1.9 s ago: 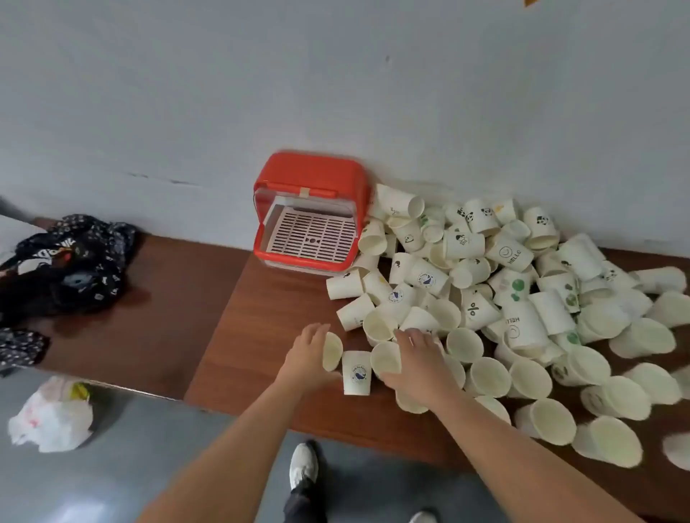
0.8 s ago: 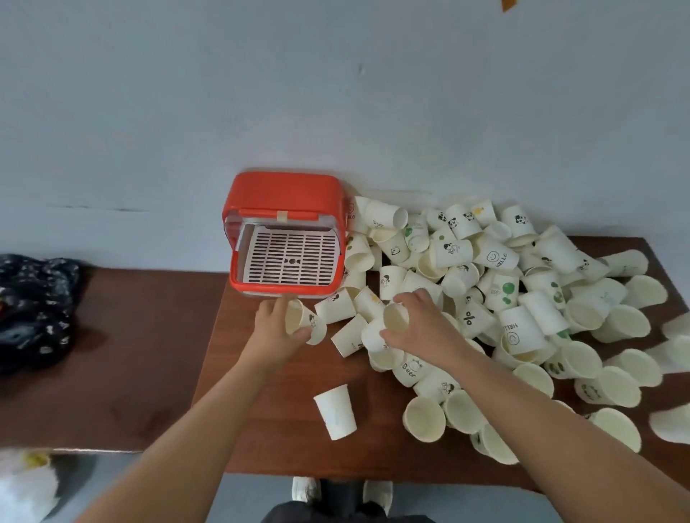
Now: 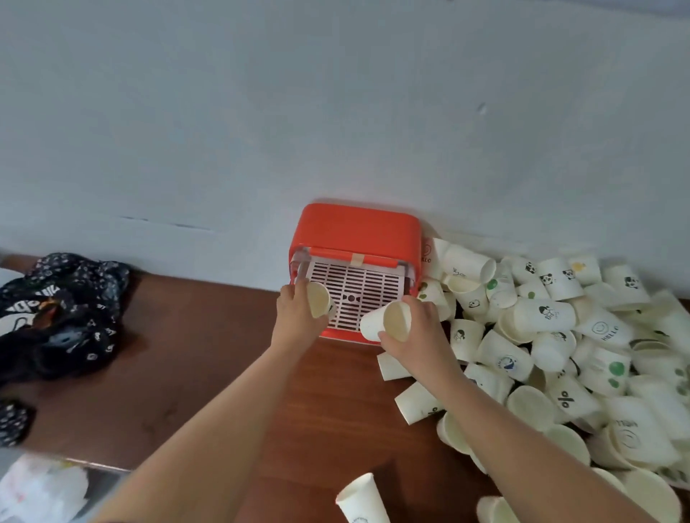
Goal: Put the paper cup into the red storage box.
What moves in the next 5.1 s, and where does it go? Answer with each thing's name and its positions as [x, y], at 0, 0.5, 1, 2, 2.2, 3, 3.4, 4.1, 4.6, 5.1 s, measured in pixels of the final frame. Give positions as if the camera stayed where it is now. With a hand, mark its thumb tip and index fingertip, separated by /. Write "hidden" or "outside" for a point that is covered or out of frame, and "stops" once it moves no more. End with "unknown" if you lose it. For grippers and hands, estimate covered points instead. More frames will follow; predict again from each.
white paper cup: [318, 301] [318, 308] [306, 309] hidden hidden hidden hidden hidden hidden hidden
white paper cup: [385, 322] [356, 309] [316, 301] [318, 308] [318, 308] [318, 308] [318, 308] [318, 308] hidden hidden
paper cup with blue logo: [363, 501] [363, 501] [363, 501] [363, 501] [344, 512] [430, 476] [404, 468] [296, 304] [322, 300] [323, 314]
paper cup with animal outline: [496, 511] [496, 511] [496, 511] [496, 511] [496, 511] [507, 517] [482, 510] [375, 346] [366, 313] [351, 300]
left hand: [331, 315]/[306, 280] [320, 323]/[308, 284] [294, 323]/[289, 307] [312, 478]/[306, 470] [317, 520]/[306, 516] [472, 521]/[444, 478] [443, 508]/[413, 459] [296, 311]/[283, 290] [320, 296]/[309, 273] [317, 326]/[313, 292]
right hand: [378, 334]/[400, 299] [349, 319]/[370, 290] [310, 314]/[324, 280] [342, 521]/[365, 465] outside/[358, 510] outside outside [369, 354]/[400, 322] [357, 318]/[387, 302] [344, 305]/[367, 286]

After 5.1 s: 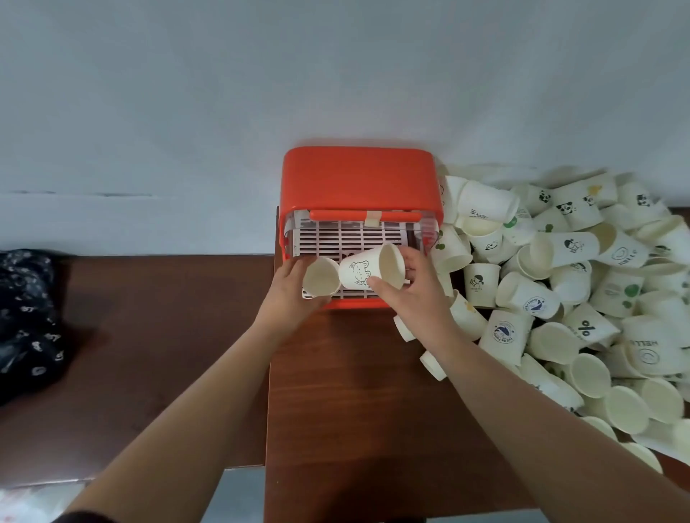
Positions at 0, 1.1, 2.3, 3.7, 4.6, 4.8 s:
paper cup with animal outline: [371, 267] [320, 276] [320, 276] hidden hidden hidden
white paper cup with small print: [404, 328] hidden [409, 334] [313, 275] hidden hidden
white paper cup with small print: [433, 364] [433, 364] [451, 349] [387, 274] [315, 274] [316, 276]
left hand: [328, 301]/[315, 260] [315, 301]/[310, 285] [413, 349]/[395, 327] [327, 298]/[303, 258] [301, 285]/[301, 259] [293, 288]/[288, 271]
right hand: [369, 278]/[391, 249] [388, 316]/[395, 286] [469, 352]/[469, 352] [385, 285]/[408, 253] [310, 295]/[321, 250] [324, 298]/[335, 262]

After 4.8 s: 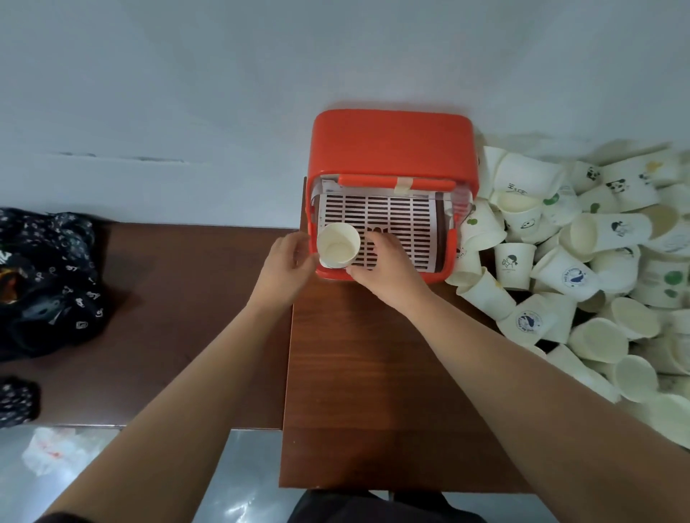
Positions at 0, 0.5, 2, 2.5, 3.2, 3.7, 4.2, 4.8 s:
white printed paper cup: [536, 376] [536, 376] [454, 312] [330, 239] [334, 249] hidden hidden hidden
paper cup with deer print: hidden [583, 387] [551, 316] [433, 263] [355, 229] [338, 242] [343, 244] [343, 244]
left hand: [317, 256]/[313, 239] [440, 346]/[442, 333] [450, 327]/[435, 281] [344, 252]/[314, 209] [330, 256]/[323, 224] [324, 249]/[323, 228] [371, 313]/[365, 300] [616, 458]/[603, 421]
right hand: [348, 267]/[360, 232] [569, 399]/[591, 372] [557, 324]/[553, 318] [433, 279]/[455, 239] [343, 247]/[369, 202] [326, 265]/[347, 223] [478, 343]/[505, 309] [671, 522]/outside

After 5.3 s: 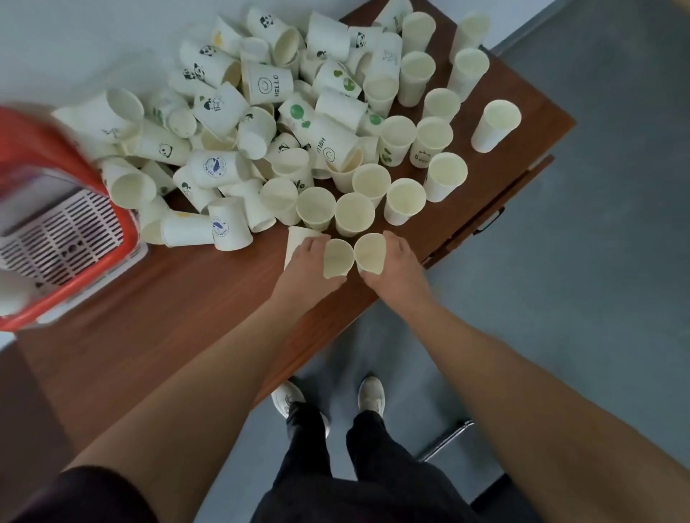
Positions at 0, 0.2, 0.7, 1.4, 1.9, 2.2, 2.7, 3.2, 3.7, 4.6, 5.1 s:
white paper cup: [336, 259] [324, 257] [117, 286] outside outside hidden hidden hidden hidden hidden hidden
white printed paper cup: [370, 253] [378, 259] [236, 222] outside outside outside outside stops
paper cup with blue logo: [229, 223] [229, 223] [229, 223] [229, 223] [229, 223] [229, 223] [229, 223] [229, 223] [231, 224] [85, 270] outside
paper cup with cartoon girl: [301, 246] [301, 246] [301, 246] [301, 246] [301, 246] [301, 246] [301, 246] [301, 246] [273, 248] [143, 252] outside
left hand: [343, 279]/[328, 240] [334, 276]/[313, 234] [142, 301]/[79, 265] outside outside outside outside [155, 279]/[155, 270] [234, 222]/[211, 209] [52, 276]/[57, 268] outside
right hand: [363, 273]/[387, 232] [365, 277]/[391, 234] [226, 252]/[242, 182] outside outside outside outside [251, 252]/[269, 236] [257, 242]/[285, 228] [116, 244]/[141, 227] outside

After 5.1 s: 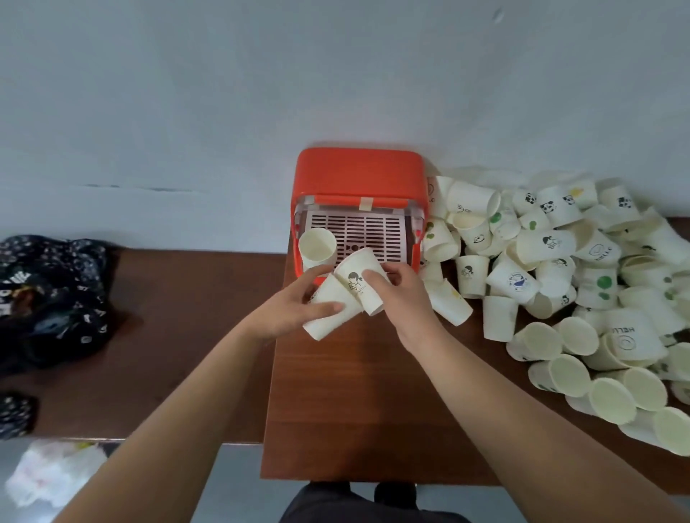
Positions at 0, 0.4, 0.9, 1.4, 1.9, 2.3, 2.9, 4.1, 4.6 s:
paper cup with blue logo: [331, 306] [292, 239] [317, 245] hidden hidden hidden hidden hidden hidden
paper cup with cartoon girl: [363, 280] [371, 268] [370, 266] [327, 233] [319, 229] [320, 230] [318, 238] [326, 240] [326, 240]
paper cup with blue logo: [512, 280] [512, 280] [512, 280] [512, 280] [512, 280] [512, 280] [512, 280] [512, 280] [499, 273]
left hand: [344, 306]/[336, 266] [296, 237]/[279, 219] [326, 259]/[308, 226] [308, 225]/[312, 214] [316, 241]/[307, 214] [317, 246]/[307, 215] [314, 252]/[308, 224] [445, 302]/[429, 308] [456, 292]/[435, 279]
right hand: [366, 271]/[376, 266] [377, 258]/[383, 258] [370, 259]/[380, 255] [325, 235]/[340, 211] [321, 247]/[333, 214] [319, 250]/[332, 216] [324, 255]/[335, 223] [460, 319]/[451, 307] [499, 284]/[509, 263]

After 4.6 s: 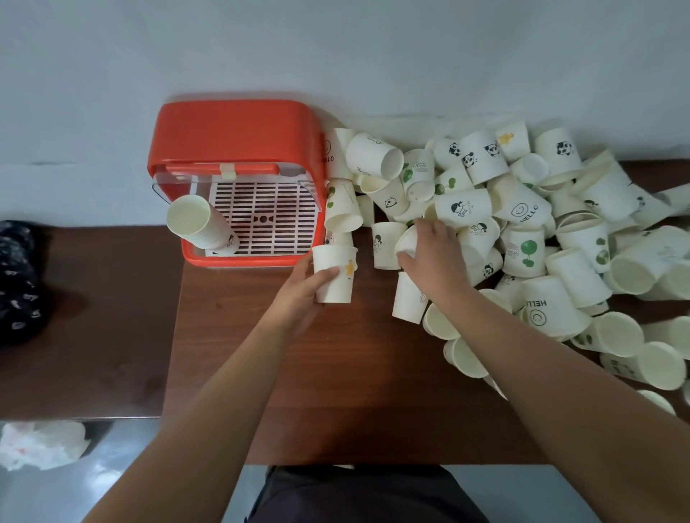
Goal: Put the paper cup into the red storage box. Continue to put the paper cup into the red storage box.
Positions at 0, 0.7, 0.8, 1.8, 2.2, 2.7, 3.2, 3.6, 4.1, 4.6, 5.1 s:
paper cup with yellow print: [335, 273] [142, 244] [99, 227] [152, 215] hidden hidden hidden hidden hidden hidden hidden
paper cup with blue logo: [410, 242] [282, 263] [258, 261] [171, 191] [160, 199] [177, 213] [199, 196] [194, 178] [194, 185] stops
white paper cup: [336, 249] [336, 249] [336, 249] [336, 249] [336, 249] [336, 249] [336, 249] [336, 249] [336, 249] [346, 252] [348, 273]
white paper cup: [411, 298] [411, 298] [411, 298] [411, 298] [411, 298] [411, 298] [411, 298] [411, 298] [411, 298] [408, 302] [395, 312]
left hand: [339, 271]/[329, 254] [149, 236]/[159, 224] [119, 223]/[115, 204] [169, 224]/[180, 206] [158, 212]/[175, 206] [162, 213]/[180, 204] [197, 219]/[194, 196] [191, 204]/[196, 202] [205, 233]/[212, 226] [338, 258]/[339, 235] [322, 277]/[348, 252]
right hand: [404, 255]/[419, 230] [271, 249]/[294, 218] [249, 247]/[272, 215] [171, 211]/[194, 173] [160, 217]/[180, 182] [183, 236]/[209, 194] [213, 220]/[221, 192] [211, 199]/[222, 181] [249, 240]/[257, 221] [402, 288]/[417, 272] [397, 297]/[400, 285]

